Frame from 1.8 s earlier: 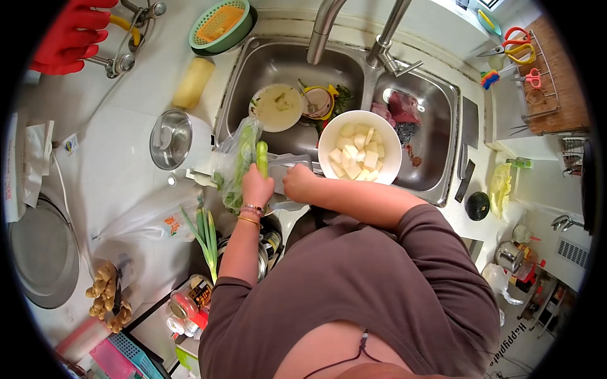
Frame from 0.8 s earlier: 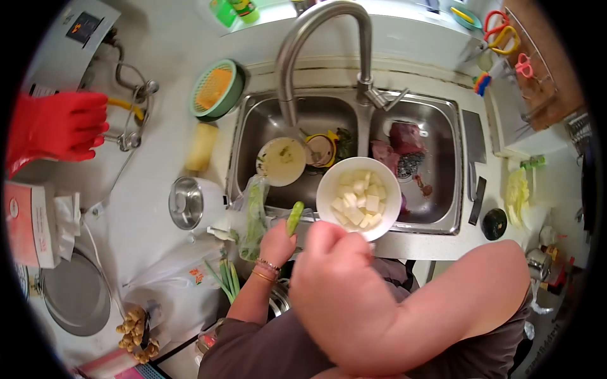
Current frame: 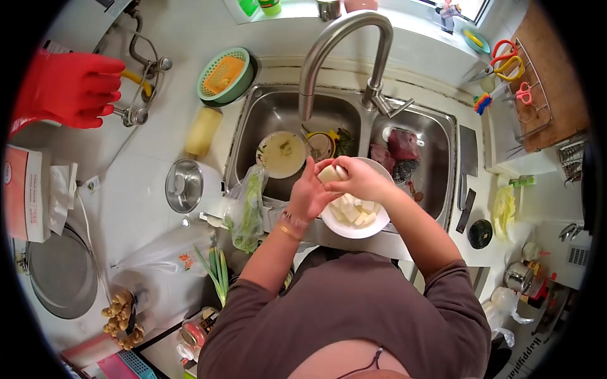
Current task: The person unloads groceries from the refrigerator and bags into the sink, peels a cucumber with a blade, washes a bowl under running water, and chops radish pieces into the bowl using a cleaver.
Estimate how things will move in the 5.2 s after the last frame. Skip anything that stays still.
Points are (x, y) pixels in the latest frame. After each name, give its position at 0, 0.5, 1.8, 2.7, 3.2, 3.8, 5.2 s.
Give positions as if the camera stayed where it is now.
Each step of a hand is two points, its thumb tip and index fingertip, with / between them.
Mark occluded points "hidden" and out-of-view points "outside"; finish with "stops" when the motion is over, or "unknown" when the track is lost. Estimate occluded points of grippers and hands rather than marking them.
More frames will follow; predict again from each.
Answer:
steel cleaver: (468, 154) (468, 154) (468, 154) (467, 160) (372, 197) (467, 200) (353, 162)
white radish piece: (329, 174) (326, 168) (319, 123) (332, 133) (375, 154) (319, 138) hidden
left hand: (308, 162)/(328, 163) (314, 148)/(325, 148) (316, 118)/(322, 112) (328, 131)/(334, 124) (364, 154)/(376, 151) (309, 138)/(320, 137) (321, 153)/(336, 146)
right hand: (332, 185)/(337, 173) (369, 146)/(364, 134) (443, 173)/(447, 165) (458, 192)/(464, 191) (411, 201)/(413, 181) (447, 165)/(445, 168) (388, 178)/(384, 157)

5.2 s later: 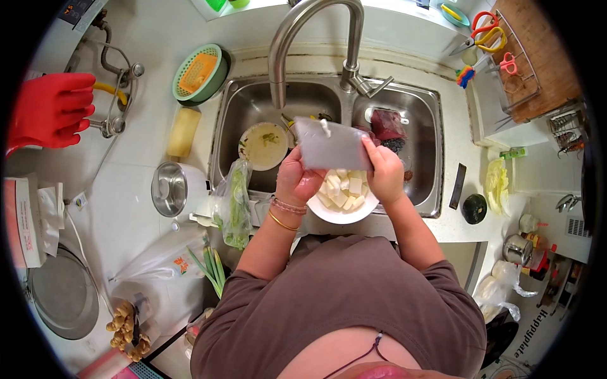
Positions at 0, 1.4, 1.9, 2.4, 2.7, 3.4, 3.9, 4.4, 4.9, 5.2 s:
steel cleaver: (334, 146) (316, 181) (318, 164) (329, 145) (301, 186) (313, 170) (334, 139) (301, 198) stops
white radish piece: hidden (308, 146) (307, 141) (296, 152) (306, 148) (308, 144) (302, 156) (303, 150) stops
left hand: (298, 140)/(313, 132) (297, 150)/(305, 137) (289, 154)/(303, 141) (294, 153)/(300, 139) (287, 157)/(301, 143) (286, 154)/(305, 143) (304, 160)/(303, 144) (297, 153)/(304, 144) stops
right hand: (372, 160)/(365, 138) (364, 171)/(351, 152) (366, 159)/(353, 142) (370, 157)/(357, 137) (350, 175)/(336, 156) (359, 167)/(345, 148) (373, 153)/(360, 134) (349, 179)/(329, 163) stops

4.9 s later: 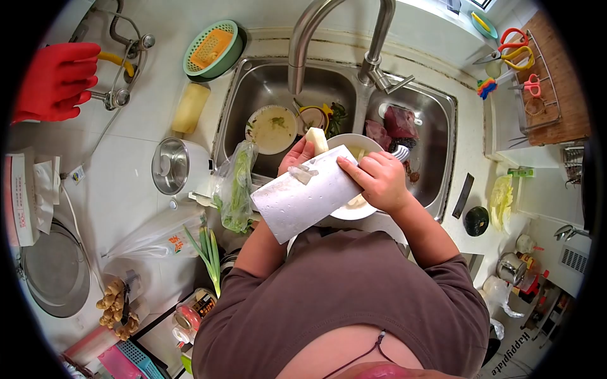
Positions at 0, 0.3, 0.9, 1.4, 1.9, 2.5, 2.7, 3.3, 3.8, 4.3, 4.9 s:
steel cleaver: (306, 193) (307, 193) (332, 142) (346, 124) (360, 145) (357, 158) (355, 157) (384, 149) (387, 151) (382, 143) (377, 149)
white radish piece: (317, 140) (316, 140) (272, 163) (243, 178) (254, 187) (264, 194) (260, 194) (275, 205) stops
white radish piece: hidden hidden hidden hidden hidden hidden hidden hidden (345, 173) (333, 167) (300, 185)
left hand: (306, 142)/(317, 134) (307, 142)/(317, 133) (297, 142)/(310, 130) (253, 165)/(254, 164) (272, 201)/(269, 188) (269, 198)/(266, 188) (267, 196)/(266, 187) (342, 189)/(346, 174) (345, 185)/(353, 165) (324, 161)/(341, 161) (302, 178)/(307, 178)
right hand: (357, 178)/(340, 159) (356, 179)/(341, 161) (375, 149)/(365, 134) (386, 144)/(379, 129) (394, 173)/(391, 161) (392, 181)/(388, 168) (391, 182)/(387, 168) (415, 181)/(414, 165) (416, 182)/(416, 171) (408, 179)/(409, 168) (405, 183)/(405, 172)

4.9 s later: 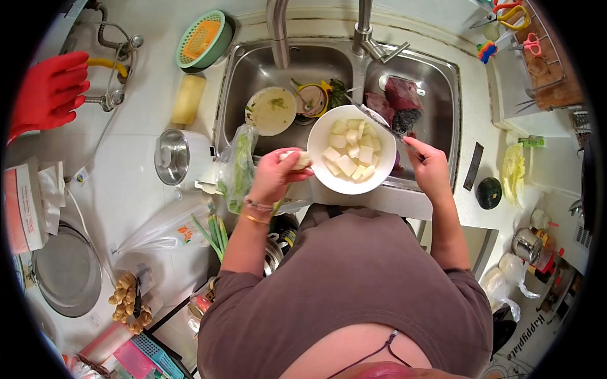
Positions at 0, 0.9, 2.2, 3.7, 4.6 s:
steel cleaver: (375, 117) (377, 124) (306, 156) (319, 137) (322, 107)
white radish piece: (297, 160) (277, 170) stops
left hand: (297, 152)/(304, 153) (340, 143)/(337, 142) (297, 117)/(317, 111) (301, 107)/(305, 98) (292, 113)/(303, 102)
right hand: (408, 151)/(407, 139) (413, 156)/(410, 142) (362, 144)/(346, 126) (374, 130)/(358, 112) (375, 117)/(361, 99)

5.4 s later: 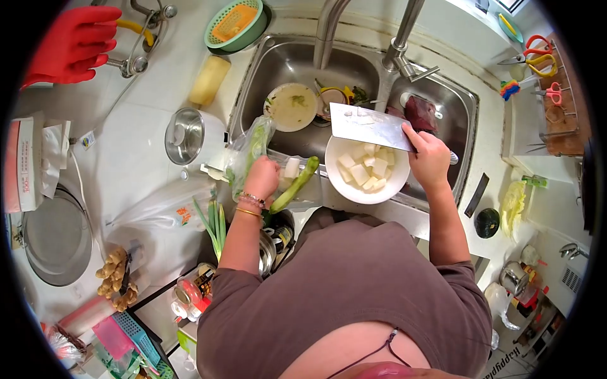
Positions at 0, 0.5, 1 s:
steel cleaver: (371, 127) (409, 143) (410, 153)
curved steel faucet spout: (331, 11) (339, 1) (430, 21)
left hand: (277, 171)/(277, 164) (316, 72)/(322, 45) (422, 87)/(440, 82)
right hand: (414, 146)/(406, 127) (444, 169)/(440, 152) (442, 178)/(441, 163)

